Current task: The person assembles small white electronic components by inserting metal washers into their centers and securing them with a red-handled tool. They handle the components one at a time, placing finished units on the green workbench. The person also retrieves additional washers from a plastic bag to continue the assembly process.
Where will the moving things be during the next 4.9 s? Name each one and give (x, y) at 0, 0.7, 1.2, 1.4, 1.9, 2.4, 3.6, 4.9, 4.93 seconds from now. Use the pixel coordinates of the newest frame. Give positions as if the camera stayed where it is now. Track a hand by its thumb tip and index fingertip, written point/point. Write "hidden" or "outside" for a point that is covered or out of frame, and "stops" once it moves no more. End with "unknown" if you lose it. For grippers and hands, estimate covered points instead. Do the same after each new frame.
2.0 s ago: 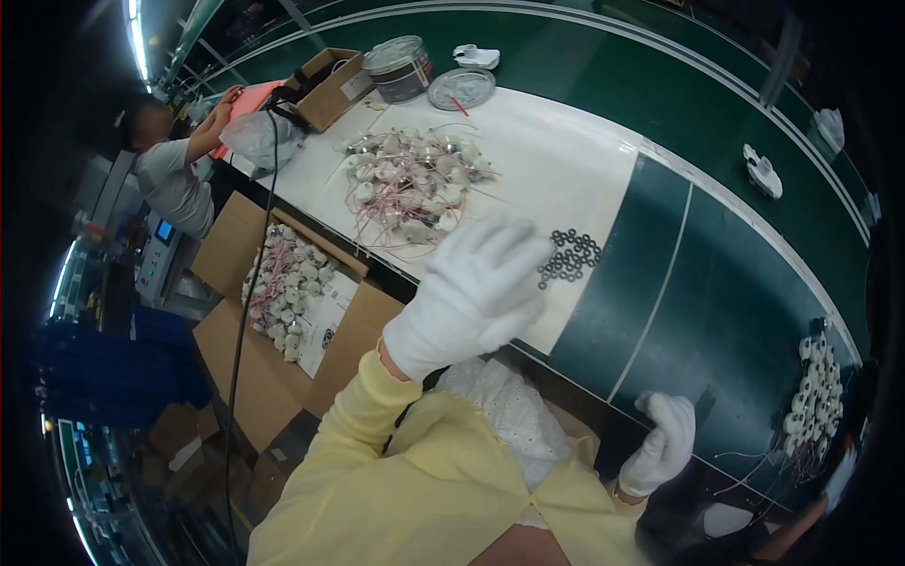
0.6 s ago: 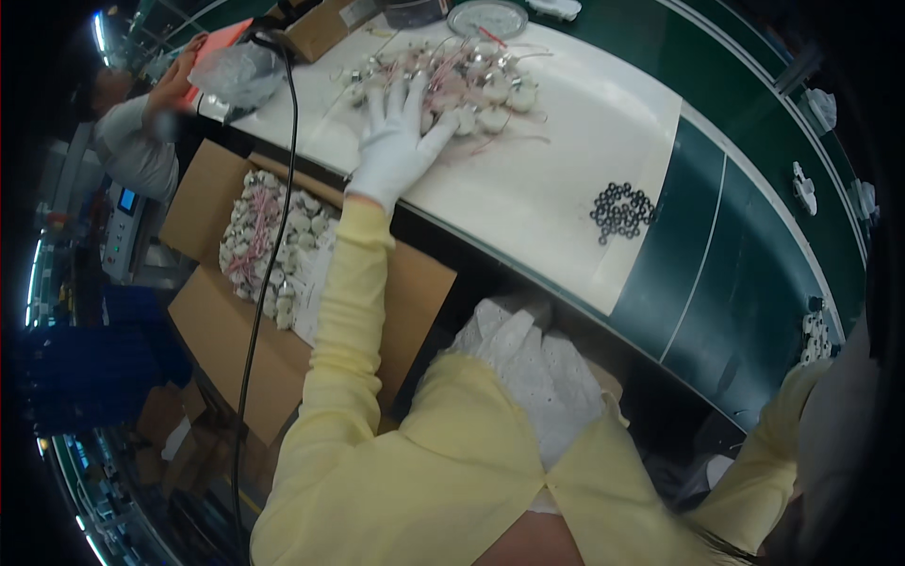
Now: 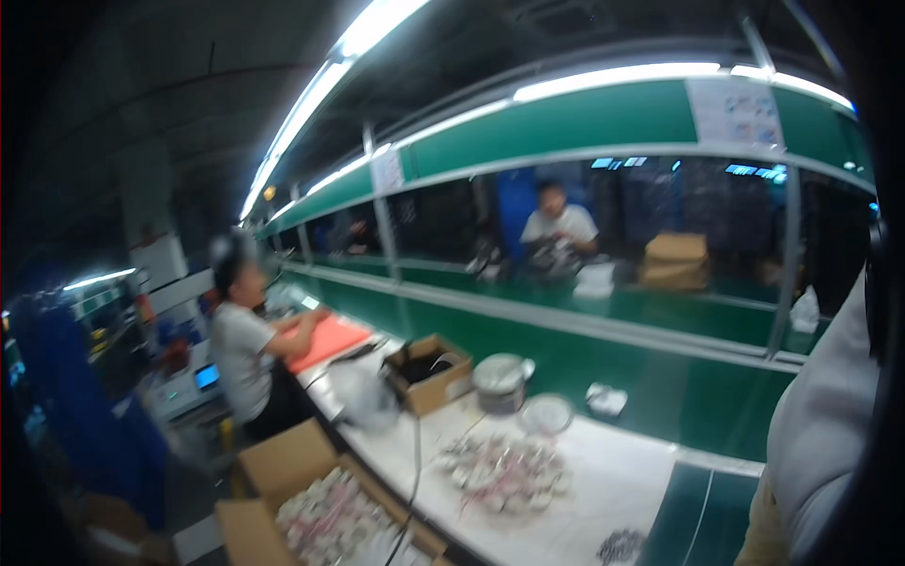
clear plastic bag of washers: (363, 393) (363, 393) (363, 393) (368, 401) (369, 392) (345, 346) (694, 389) (703, 433) (704, 436)
left hand: (426, 548)/(412, 519) (406, 564)/(399, 546) (378, 413)/(347, 409) (370, 407)/(350, 414) (349, 365)/(352, 372) (315, 266)/(323, 267) (687, 291)/(683, 293) (699, 423)/(691, 425) (698, 427)/(689, 430)
right hand: (655, 415)/(669, 368) (720, 510)/(791, 399) outside/(650, 551) outside/(627, 538) outside/(637, 532) outside/(638, 536) (754, 463)/(777, 394) (656, 435)/(663, 418) (652, 440)/(659, 423)

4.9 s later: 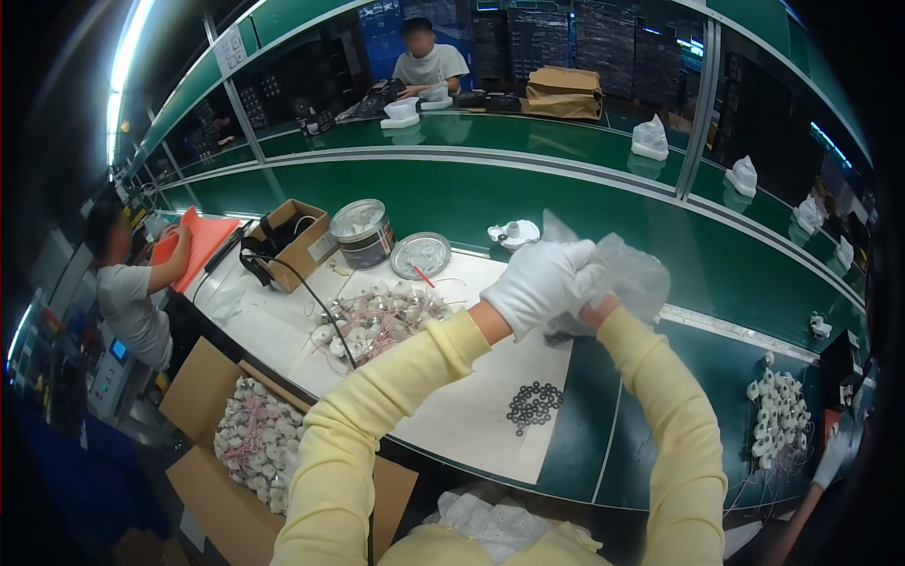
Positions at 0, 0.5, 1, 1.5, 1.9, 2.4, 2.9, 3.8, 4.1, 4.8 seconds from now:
clear plastic bag of washers: (608, 279) (590, 289) (601, 297) (606, 300) (596, 296) (583, 294) (582, 288) (567, 280) (570, 282) (556, 278)
left hand: (598, 267)/(587, 268) (570, 255)/(565, 263) (563, 269)/(569, 256) (582, 280)/(587, 273) (584, 256)/(589, 251) (577, 257)/(582, 252) (579, 249)/(577, 241) (589, 223)/(572, 225) (592, 225)/(573, 227) (553, 215)/(541, 220)
right hand: (544, 276)/(549, 255) (542, 292)/(557, 272) (564, 317)/(575, 294) (541, 320)/(546, 293) (533, 301)/(545, 265) (534, 280)/(545, 256) (557, 265)/(565, 244) (604, 228)/(594, 223) (606, 235)/(597, 235) (579, 259)/(579, 256)

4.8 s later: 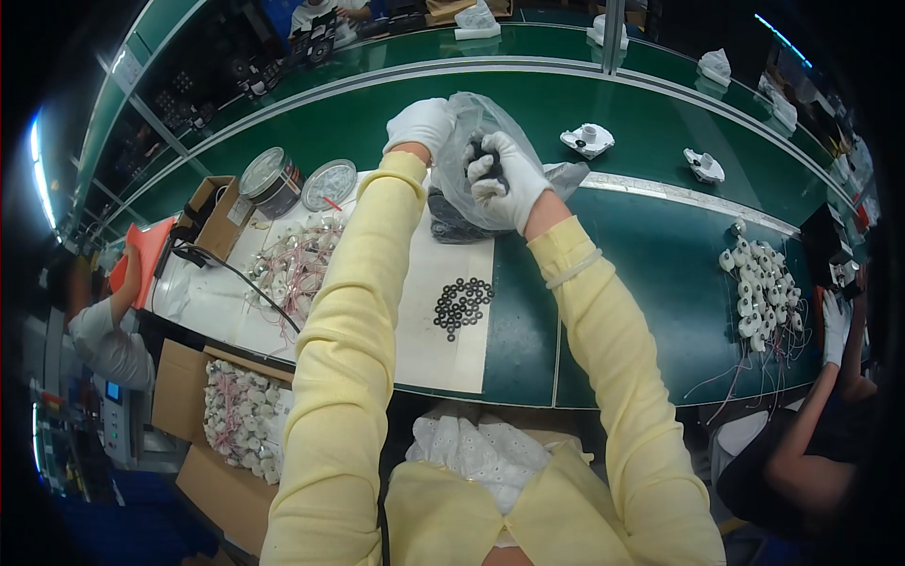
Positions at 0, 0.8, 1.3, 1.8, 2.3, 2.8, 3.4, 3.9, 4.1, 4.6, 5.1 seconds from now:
clear plastic bag of washers: (474, 170) (470, 146) (436, 104) (283, 116) (119, 242) (146, 260) (170, 278) (173, 276) (166, 283) stops
handful of dark metal washers: (489, 164) (546, 227) (564, 257) (562, 255) (581, 248) (592, 255) (592, 261) (583, 262) (581, 259) (573, 251) (564, 249)
left hand: (449, 105)/(442, 115) (421, 52)/(429, 74) (357, 12)/(357, 19) (152, 24)/(153, 29) (48, 205)/(51, 207) (83, 258)/(91, 254) (167, 267)/(149, 260) (108, 262)/(105, 256) (141, 267)/(138, 259) (315, 466)/(316, 470) (479, 433)/(485, 386)
right hand: (479, 140)/(479, 137) (534, 205)/(522, 202) (553, 239)/(545, 235) (560, 236)/(550, 236) (570, 227)/(562, 224) (584, 233)/(576, 231) (583, 241)/(577, 237) (564, 241)/(558, 236) (577, 241)/(570, 236) (569, 235)/(559, 233) (558, 229)/(545, 225)

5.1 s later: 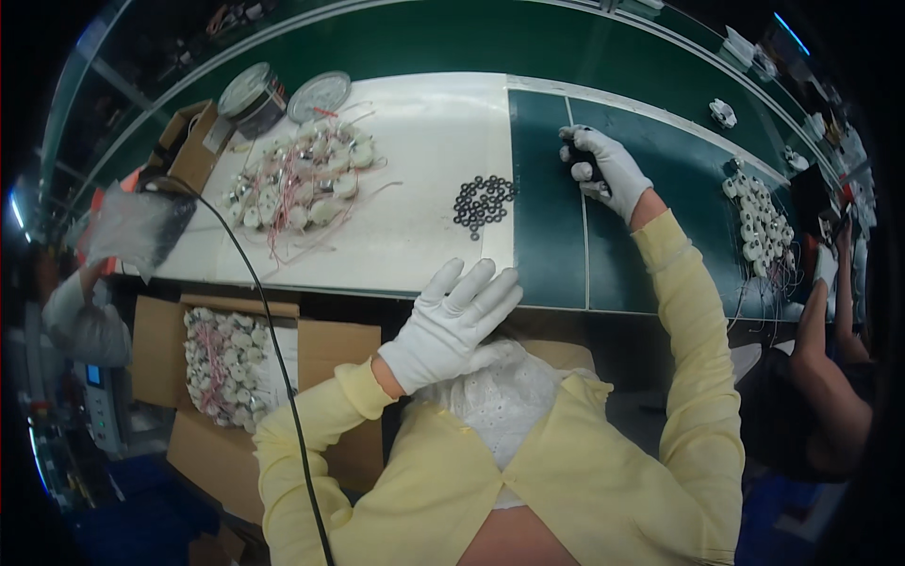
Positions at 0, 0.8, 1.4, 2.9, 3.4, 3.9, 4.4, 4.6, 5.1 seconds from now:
handful of dark metal washers: (580, 157) (512, 118) (487, 113) (477, 131) (474, 131) (479, 124) (465, 134) (461, 137) (469, 137)
left hand: (504, 348)/(511, 293) (530, 239)/(522, 188) (514, 211)/(503, 160) (458, 100)/(474, 104) (453, 99)/(471, 105) (456, 101)/(471, 103) (625, 78)/(612, 37) (719, 217)/(749, 191) (743, 274)/(787, 292)
right hand: (575, 136)/(560, 134) (498, 125)/(492, 118) (477, 125)/(470, 116) (475, 138)/(470, 130) (465, 132)/(465, 127) (465, 130)/(466, 120) (466, 135)/(463, 115) (453, 133)/(446, 128) (456, 136)/(449, 129)

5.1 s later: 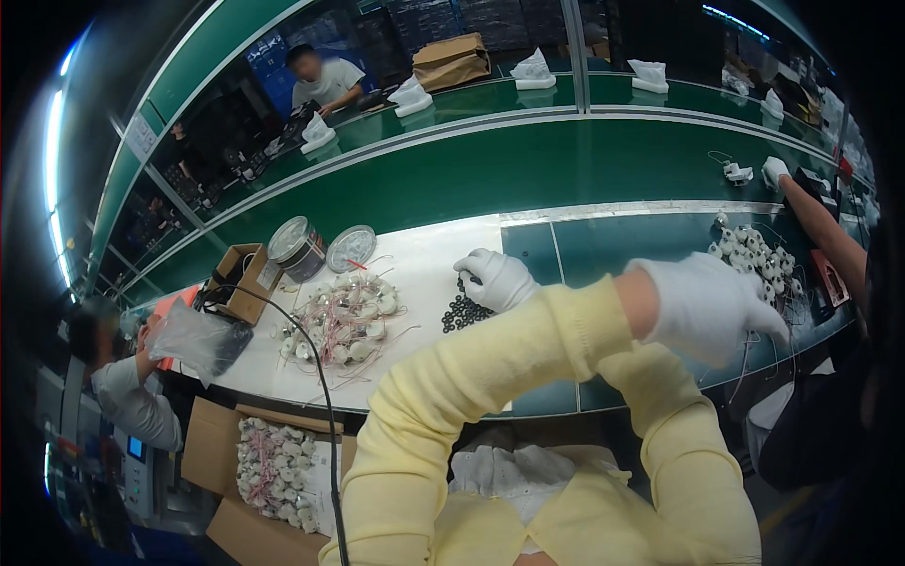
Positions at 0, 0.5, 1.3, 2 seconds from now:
left hand: (710, 339)/(766, 333) (463, 226)/(464, 210) (480, 256)/(477, 249) (481, 263)/(471, 238)
right hand: (463, 275)/(457, 270) (483, 233)/(469, 239) (499, 199)/(473, 226) (522, 202)/(508, 209)

